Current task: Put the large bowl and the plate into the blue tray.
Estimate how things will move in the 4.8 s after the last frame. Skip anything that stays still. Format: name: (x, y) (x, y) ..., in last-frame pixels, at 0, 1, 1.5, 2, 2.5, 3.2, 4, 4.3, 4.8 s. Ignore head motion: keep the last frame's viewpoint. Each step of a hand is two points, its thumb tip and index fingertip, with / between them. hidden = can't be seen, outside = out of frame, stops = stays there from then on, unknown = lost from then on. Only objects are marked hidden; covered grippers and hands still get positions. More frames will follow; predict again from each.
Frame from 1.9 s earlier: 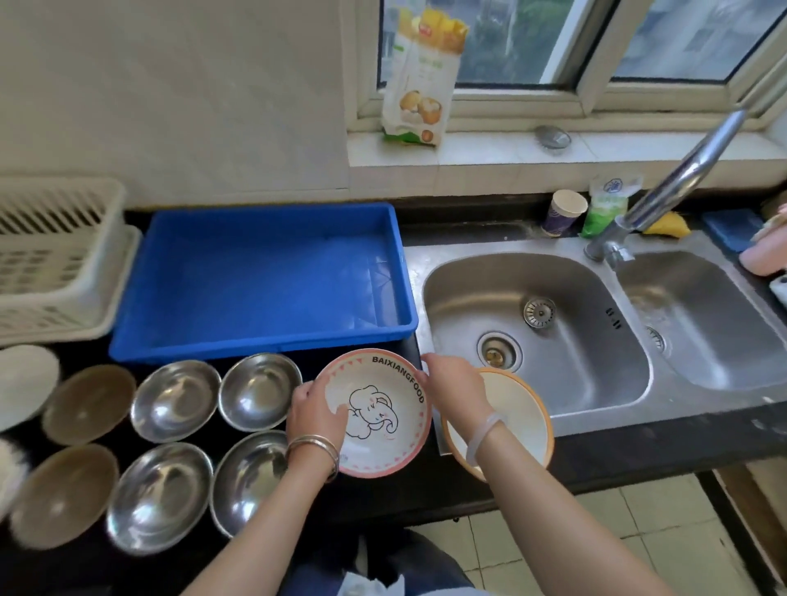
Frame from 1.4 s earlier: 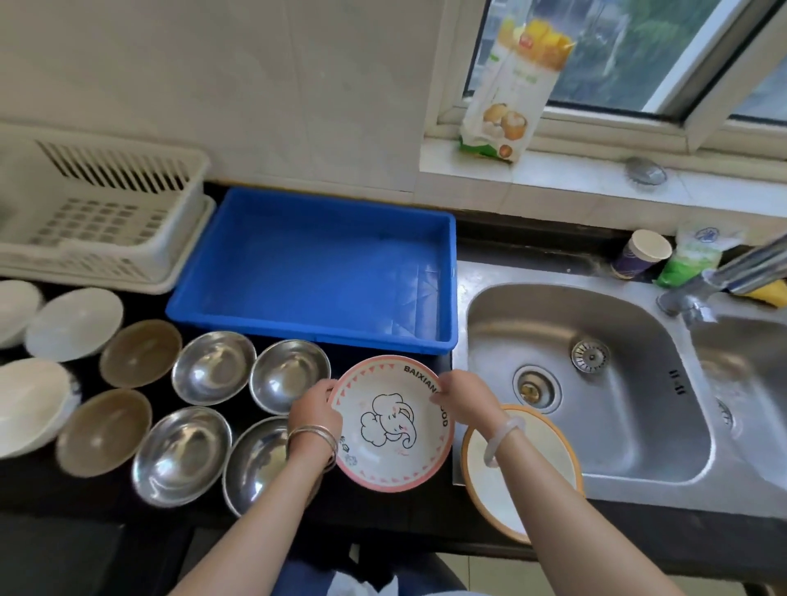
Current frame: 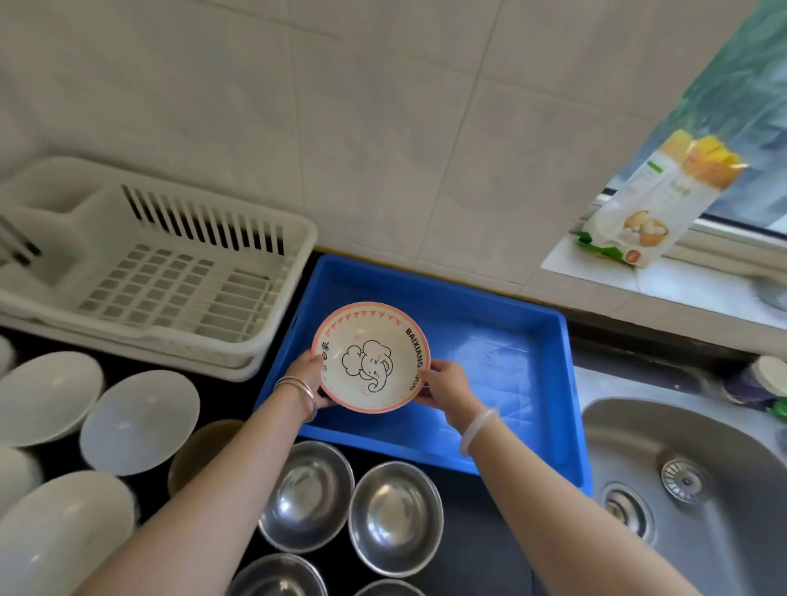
pink-rimmed elephant plate: (370, 358) (360, 320) (363, 319) (372, 352) stops
large orange-rimmed bowl: outside outside outside outside outside (650, 585) (398, 312) (371, 304) (366, 310)
left hand: (321, 361)/(331, 347) (330, 347)/(333, 346) (337, 349)/(338, 346) (459, 437)/(455, 425) outside/(619, 590) (598, 547)/(587, 524) (350, 312)/(353, 291) (325, 305)/(327, 291) (320, 312)/(323, 301)
right hand: (421, 376)/(407, 372) (400, 344)/(391, 344) (403, 342)/(398, 344) (511, 420)/(497, 423) outside (702, 582)/(693, 565) (444, 311)/(438, 320) (418, 305)/(416, 316) (409, 308)/(404, 319)

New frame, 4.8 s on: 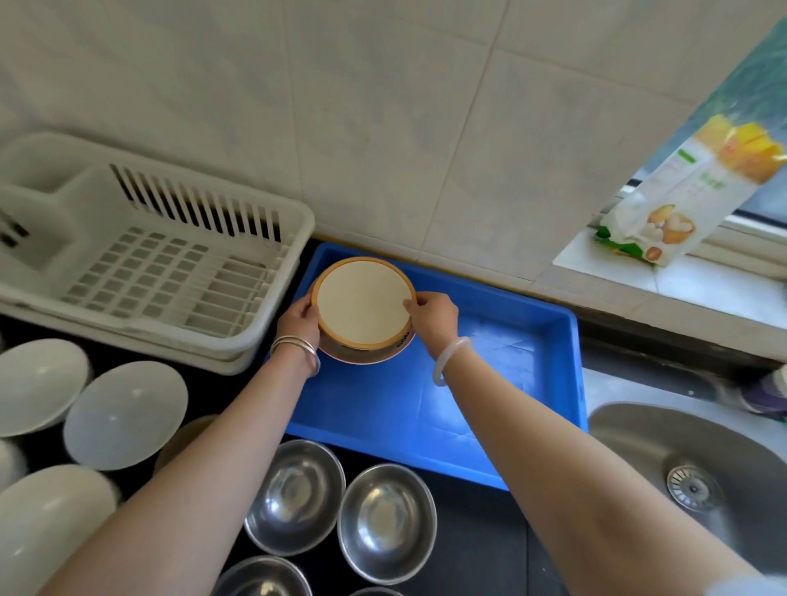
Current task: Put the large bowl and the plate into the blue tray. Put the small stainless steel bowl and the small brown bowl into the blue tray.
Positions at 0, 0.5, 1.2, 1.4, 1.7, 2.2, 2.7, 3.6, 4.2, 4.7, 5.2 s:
small stainless steel bowl: (386, 522) (386, 522) (386, 522) (386, 522) (389, 525) (441, 540) (433, 578) (431, 538) (476, 383) (462, 355) (463, 329)
small stainless steel bowl: (375, 591) (375, 591) (375, 591) (375, 591) outside (396, 582) (395, 546) (422, 545) (467, 393) (456, 365) (459, 342)
left hand: (315, 305)/(319, 292) (315, 308)/(311, 293) (329, 577)/(327, 551) outside/(340, 576) outside/(343, 577) (363, 559)/(360, 545) (361, 548)/(364, 527) (379, 532)/(377, 510) (437, 373)/(437, 370) (426, 351)/(428, 353) (434, 342)/(432, 341)
right hand: (410, 303)/(404, 314) (414, 304)/(402, 302) (442, 486)/(432, 497) (431, 528)/(425, 520) (428, 528)/(421, 541) (486, 543)/(477, 554) (478, 564)/(473, 577) (472, 537)/(459, 525) (507, 386)/(501, 385) (495, 357)/(488, 361) (494, 336)/(488, 340)

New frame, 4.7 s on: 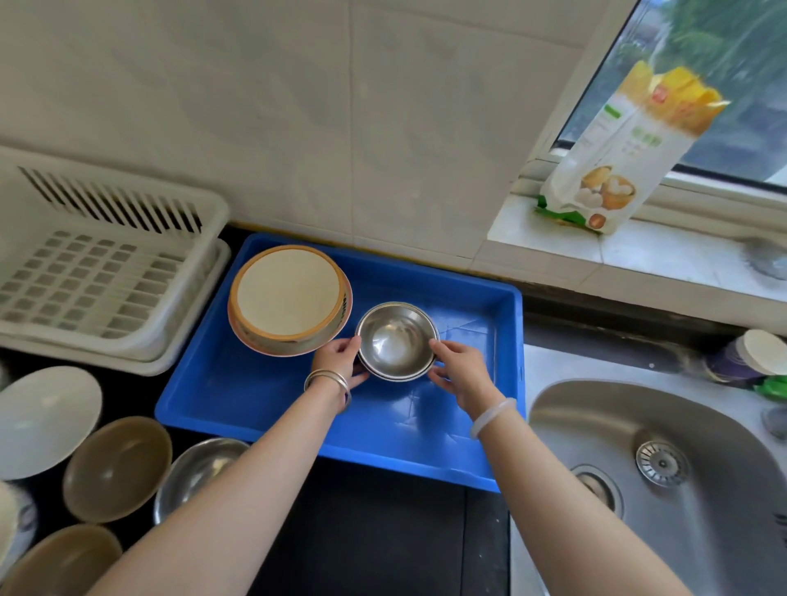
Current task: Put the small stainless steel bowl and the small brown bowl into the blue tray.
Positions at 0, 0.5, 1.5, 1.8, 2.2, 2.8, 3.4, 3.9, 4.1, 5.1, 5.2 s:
small stainless steel bowl: (396, 340) (399, 314) (397, 324) stops
small stainless steel bowl: (396, 351) (399, 327) (400, 334) stops
small stainless steel bowl: (200, 479) (200, 479) (200, 479) (200, 479) (216, 489) (208, 560) (222, 581) (236, 554) (266, 505) (408, 296) (406, 298)
small stainless steel bowl: outside outside outside outside outside (223, 590) (240, 573) (253, 551) (281, 504) (407, 305) (406, 307)
left hand: (358, 339)/(362, 341) (367, 329)/(370, 327) (344, 375)/(343, 361) (247, 506)/(246, 481) outside outside outside/(185, 587) (188, 564)/(196, 532) (217, 505)/(219, 499) (368, 295)/(369, 301) (366, 299)/(365, 307)
right hand: (432, 341)/(428, 345) (433, 318)/(429, 323) (433, 351)/(419, 353) (322, 449)/(309, 464) (252, 490)/(259, 478) (264, 528)/(264, 543) (272, 553)/(279, 552) (274, 542)/(275, 526) (312, 494)/(303, 493) (441, 306)/(432, 313) (439, 309)/(431, 317)

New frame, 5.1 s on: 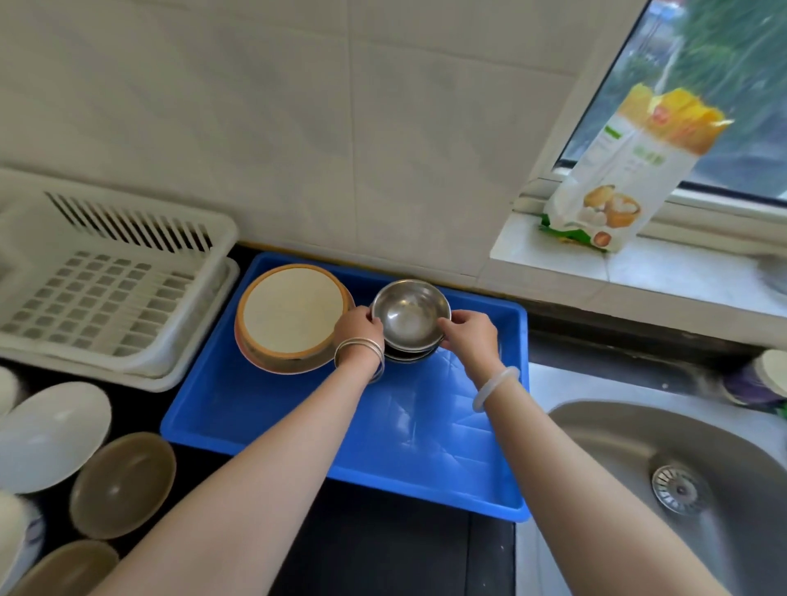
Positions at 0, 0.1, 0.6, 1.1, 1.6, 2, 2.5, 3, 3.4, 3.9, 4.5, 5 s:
small brown bowl: (123, 484) (123, 484) (123, 484) (123, 484) (123, 484) (123, 484) (123, 488) outside outside (124, 560) (411, 410) (471, 376)
small brown bowl: (65, 571) (65, 571) (65, 571) (65, 571) (65, 571) (65, 571) (85, 592) outside (124, 595) (140, 561) (414, 414) (470, 383)
left hand: (371, 314)/(372, 319) (369, 317)/(369, 325) (373, 335)/(360, 307) (380, 334)/(374, 324) (338, 374)/(339, 354) (118, 554)/(116, 522) outside outside outside outside/(80, 565) (375, 423)/(376, 403) (443, 384)/(449, 372)
right hand: (444, 324)/(435, 331) (443, 327)/(434, 335) (434, 331)/(429, 322) (438, 325)/(438, 319) (419, 361)/(415, 352) (212, 496)/(220, 492) (174, 484)/(158, 493) (137, 568)/(129, 573) (144, 570)/(152, 549) (168, 535)/(158, 527) (442, 436)/(427, 431) (474, 407)/(469, 395)

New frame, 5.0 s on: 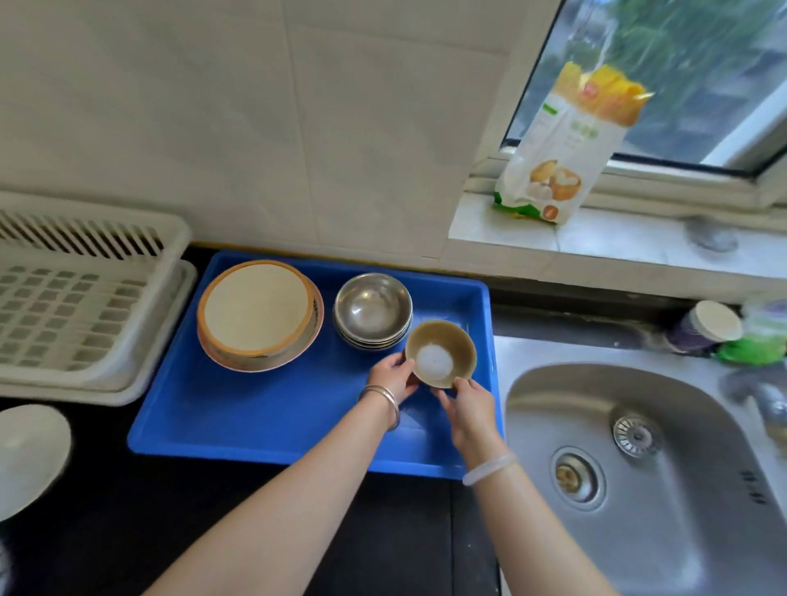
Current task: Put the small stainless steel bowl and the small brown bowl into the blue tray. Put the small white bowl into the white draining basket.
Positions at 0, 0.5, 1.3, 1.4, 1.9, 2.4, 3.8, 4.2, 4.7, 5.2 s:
small brown bowl: (440, 353) (446, 319) (448, 318) (448, 318) (448, 318) (448, 318) (448, 318) (448, 318) hidden hidden
small brown bowl: (440, 360) (445, 327) (448, 326) (448, 326) (448, 326) (448, 326) (448, 326) (448, 326) hidden hidden
small white bowl: (27, 458) (27, 458) (27, 458) (27, 458) (27, 458) (24, 455) outside outside outside outside
white bowl with patterned side: outside outside outside outside outside outside outside outside outside (27, 281)
left hand: (415, 363)/(420, 352) (424, 337)/(434, 331) (382, 371)/(384, 362) (345, 387)/(347, 375) outside outside outside outside outside outside
right hand: (446, 382)/(440, 371) (458, 344)/(451, 337) (433, 371)/(420, 370) (399, 381)/(386, 386) (101, 472)/(107, 479) (72, 461)/(68, 458) outside outside outside (25, 246)/(41, 250)

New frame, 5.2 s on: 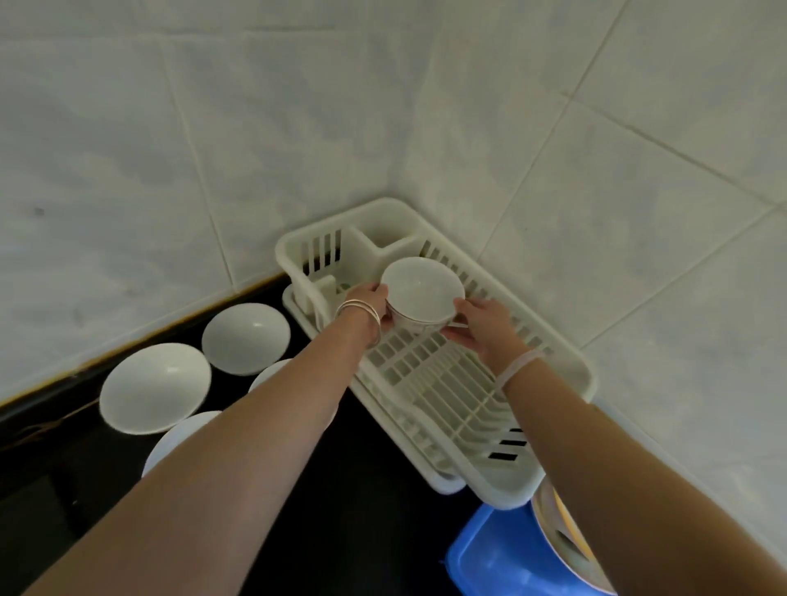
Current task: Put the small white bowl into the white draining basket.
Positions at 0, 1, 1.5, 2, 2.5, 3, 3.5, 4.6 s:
small white bowl: (278, 381) (278, 381) (278, 381) (278, 381) (302, 401) (218, 440) (217, 456) (422, 343)
small white bowl: (178, 440) (178, 440) (178, 440) (178, 440) (210, 462) (203, 480) (210, 481) (419, 369)
right hand: (454, 302)/(449, 303) (462, 295)/(450, 301) (397, 329)/(378, 343) (322, 426)/(330, 441) (332, 430)/(319, 434) (256, 449)/(252, 456) (251, 465)/(247, 472) (471, 315)/(456, 352)

